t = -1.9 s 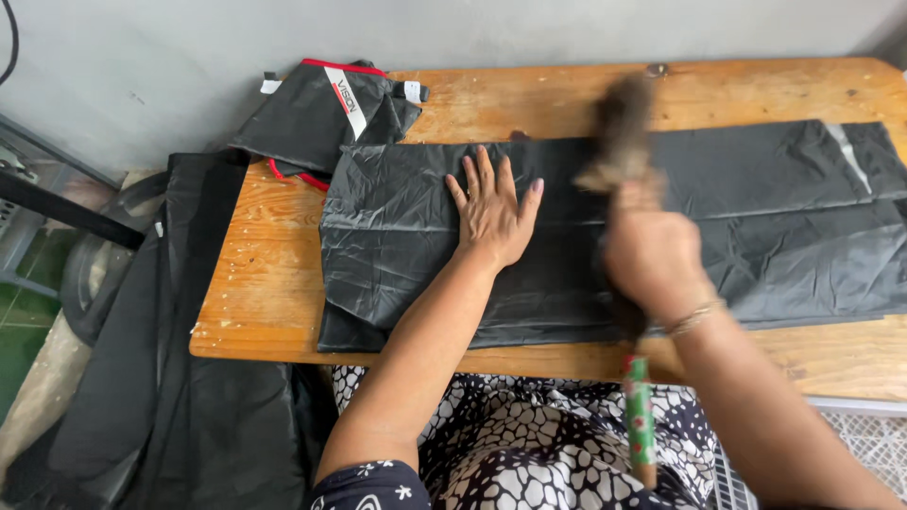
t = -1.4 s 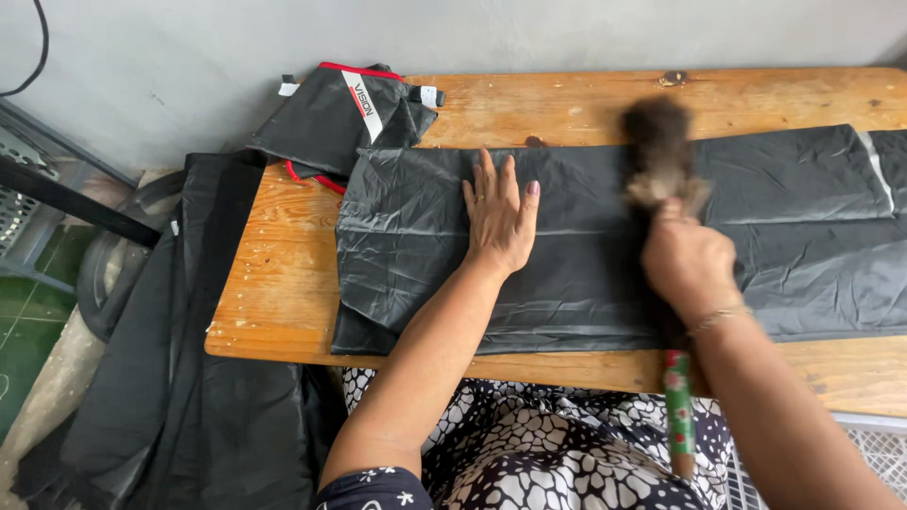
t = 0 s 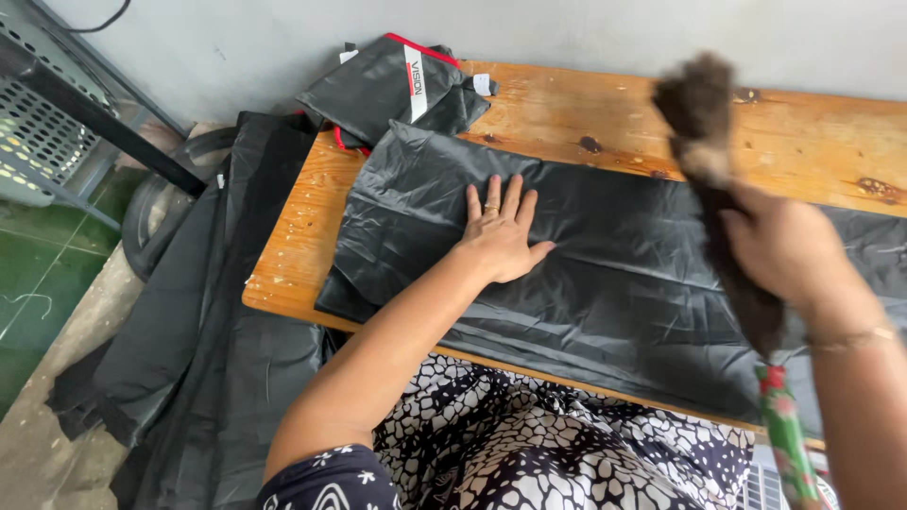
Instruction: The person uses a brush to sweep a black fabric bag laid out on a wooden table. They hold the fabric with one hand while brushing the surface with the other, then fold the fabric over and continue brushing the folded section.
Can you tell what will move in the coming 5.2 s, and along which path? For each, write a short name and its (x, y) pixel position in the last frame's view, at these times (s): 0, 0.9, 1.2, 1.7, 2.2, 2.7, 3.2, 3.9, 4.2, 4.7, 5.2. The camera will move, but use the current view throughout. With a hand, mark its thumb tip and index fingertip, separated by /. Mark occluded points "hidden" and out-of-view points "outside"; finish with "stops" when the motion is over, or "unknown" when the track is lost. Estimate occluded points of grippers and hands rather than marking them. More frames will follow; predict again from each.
brown feather duster: (737, 262) (609, 220) (603, 249) (628, 237) (816, 267) (696, 230) (682, 224) (699, 235) (677, 235) (770, 242) (707, 243)
long folded black fabric with silver stripe: (638, 283) (638, 283) (638, 283) (638, 283) (638, 283) (642, 274) (726, 261) (754, 263) stops
left hand: (552, 241)/(531, 191) (552, 197)/(534, 155) (552, 207)/(545, 175) (575, 212)/(546, 175) (567, 208)/(543, 172) (567, 237)/(545, 191) (653, 206)/(632, 182) (584, 179)/(549, 158) (571, 169)/(535, 155) (592, 193)/(547, 161) (570, 233)/(538, 192)
right hand: (730, 218)/(723, 190) (634, 303)/(645, 242) (643, 352)/(633, 286) (656, 316)/(647, 264) (802, 324)/(815, 320) (700, 287)/(708, 255) (693, 302)/(704, 260) (710, 294)/(715, 277) (674, 299)/(684, 275) (777, 303)/(767, 302) (713, 299)/(720, 279)

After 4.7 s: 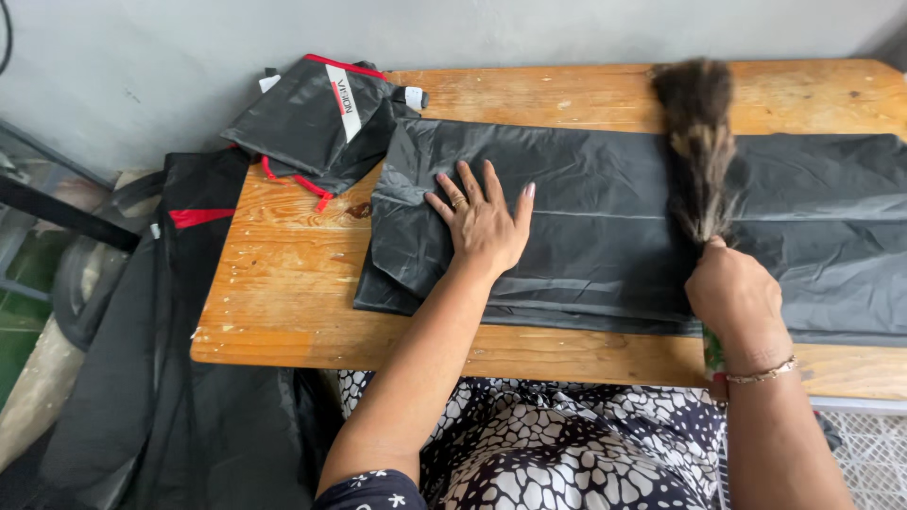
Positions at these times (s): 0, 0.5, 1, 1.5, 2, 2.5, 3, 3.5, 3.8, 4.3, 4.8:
brown feather duster: (703, 210) (648, 219) (601, 227) (594, 228) (610, 224) (687, 209) (621, 219) (508, 263) (635, 232) (550, 225) (591, 223)
left hand: (530, 189)/(484, 164) (516, 232)/(479, 195) (545, 217)/(526, 175) (542, 222)/(518, 183) (540, 203)/(518, 167) (539, 203)/(528, 173) (510, 166)/(475, 139) (493, 158)/(458, 129) (514, 159)/(479, 137) (516, 204)/(502, 175) (520, 204)/(503, 173)
right hand: (718, 266)/(711, 267) (662, 272)/(666, 251) (635, 287)/(631, 257) (624, 288)/(619, 253) (629, 283)/(630, 250) (697, 264)/(693, 254) (646, 275)/(648, 249) (527, 302)/(521, 266) (653, 286)/(659, 264) (577, 289)/(573, 258) (610, 281)/(610, 257)

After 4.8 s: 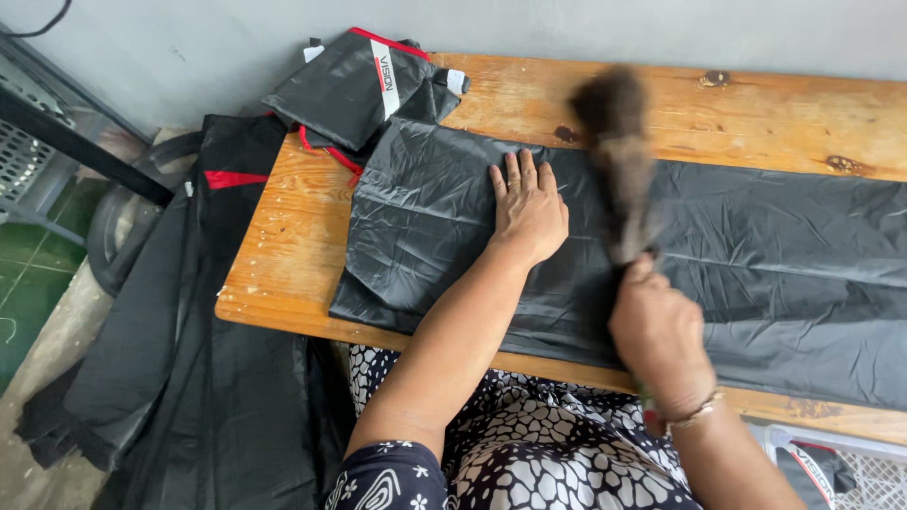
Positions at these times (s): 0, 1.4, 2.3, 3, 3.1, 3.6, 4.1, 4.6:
brown feather duster: (628, 227) (611, 234) (642, 232) (657, 246) (716, 243) (730, 243) (729, 245) (640, 235)
long folded black fabric with silver stripe: (663, 264) (663, 264) (663, 264) (655, 270) (651, 269) (648, 268) (649, 273) (585, 245)
left hand: (556, 200)/(542, 167) (566, 163)/(535, 139) (549, 216)/(537, 178) (584, 262)/(556, 213) (573, 266)/(548, 216) (553, 180)/(557, 154) (567, 170)/(545, 158) (521, 122)/(526, 116)
right hand: (641, 288)/(644, 264) (620, 292)/(623, 279) (669, 293)/(664, 261) (681, 317)/(683, 276) (726, 303)/(723, 298) (734, 311)/(744, 287) (734, 321)/(746, 281) (631, 298)/(649, 265)

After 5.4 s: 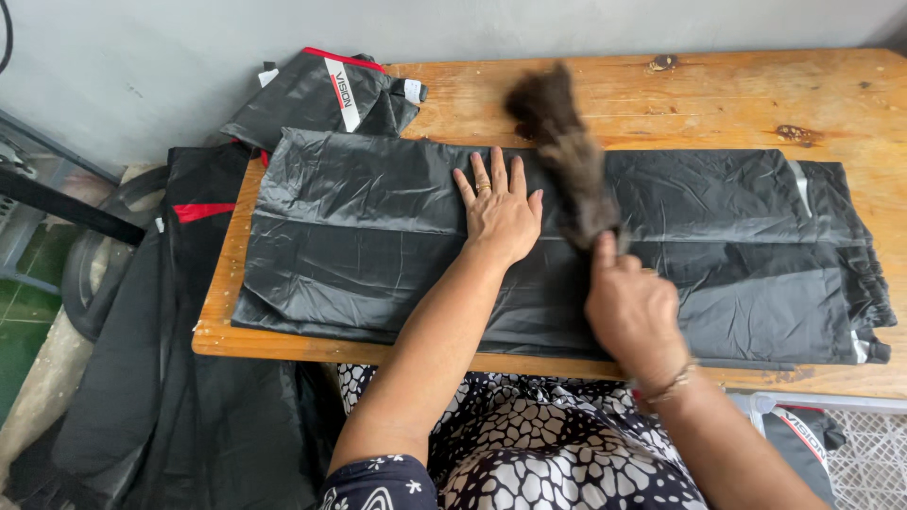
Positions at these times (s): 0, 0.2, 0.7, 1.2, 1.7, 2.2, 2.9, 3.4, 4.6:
brown feather duster: (592, 215) (708, 209) (624, 215) (553, 223) (679, 198) (704, 199) (630, 207) (513, 236) (738, 197)
left hand: (538, 196)/(516, 163) (539, 193)/(521, 157) (535, 195)/(520, 164) (535, 206)/(516, 172) (535, 192)/(517, 160) (530, 193)/(506, 160) (510, 219)/(481, 182) (494, 192)/(461, 169) (525, 247)/(489, 199)
right hand: (610, 284)/(603, 239) (712, 270)/(715, 232) (638, 267)/(636, 243) (578, 285)/(567, 243) (681, 264)/(680, 227) (715, 258)/(713, 235) (648, 253)/(649, 239) (543, 298)/(534, 258) (750, 261)/(750, 241)

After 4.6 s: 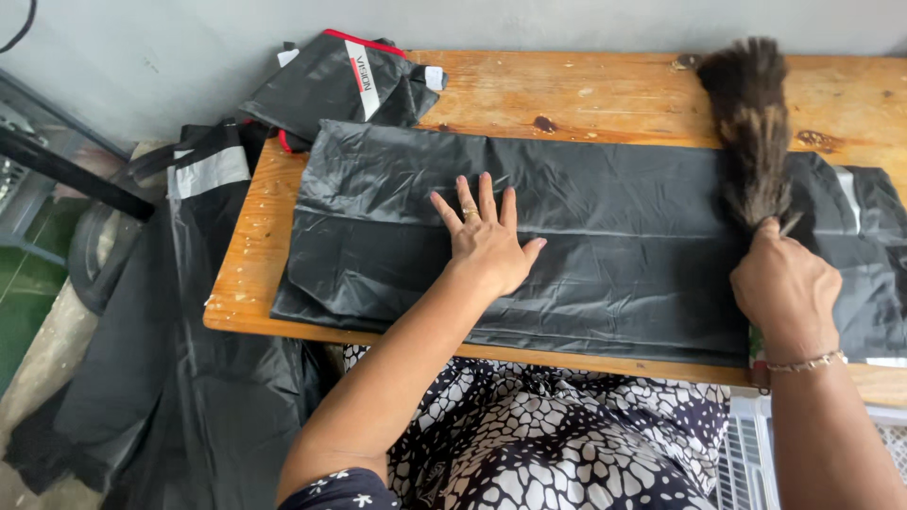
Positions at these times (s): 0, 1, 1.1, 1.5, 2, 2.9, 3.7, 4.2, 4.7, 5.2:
brown feather duster: (760, 198) (673, 215) (671, 218) (671, 211) (684, 200) (674, 217) (715, 291) (681, 363) (740, 248) (568, 216)
long folded black fabric with silver stripe: (598, 244) (598, 244) (643, 240) (645, 240) (654, 243) (646, 235) (688, 216) (679, 220) (664, 222) (670, 218)
left hand: (543, 238)/(509, 189) (519, 321)/(547, 284) (521, 313)/(550, 277) (511, 300)/(536, 263) (541, 218)/(550, 230) (561, 7)/outside (540, 180)/(556, 184) (518, 213)/(564, 177) (548, 266)/(547, 243) (514, 217)/(487, 179)
right hand: (768, 263)/(768, 243) (686, 271)/(688, 237) (686, 276)/(685, 240) (688, 280)/(690, 238) (703, 282)/(708, 240) (697, 332)/(703, 291) (730, 340)/(732, 309) (757, 460)/(726, 395) (780, 366)/(760, 305) (607, 282)/(593, 238)

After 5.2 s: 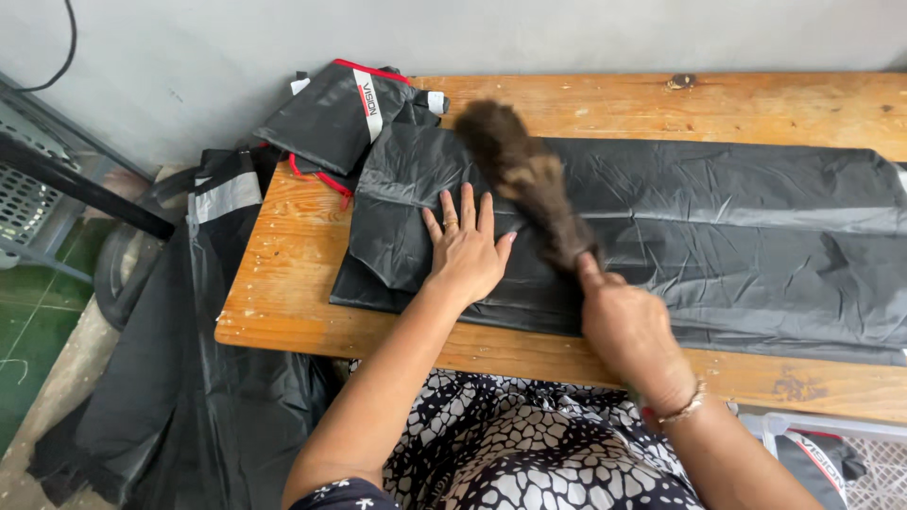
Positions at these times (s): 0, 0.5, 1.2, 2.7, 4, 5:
brown feather duster: (564, 234) (595, 236) (564, 231) (634, 187) (631, 181) (636, 187)
left hand: (511, 235)/(485, 199) (518, 248)/(487, 211) (515, 205)/(488, 173) (524, 187)/(489, 153) (522, 194)/(489, 165) (522, 197)/(488, 166)
right hand: (603, 298)/(589, 255) (630, 303)/(617, 263) (607, 296)/(592, 253) (641, 231)/(649, 223) (626, 224)/(648, 219) (632, 230)/(656, 207)

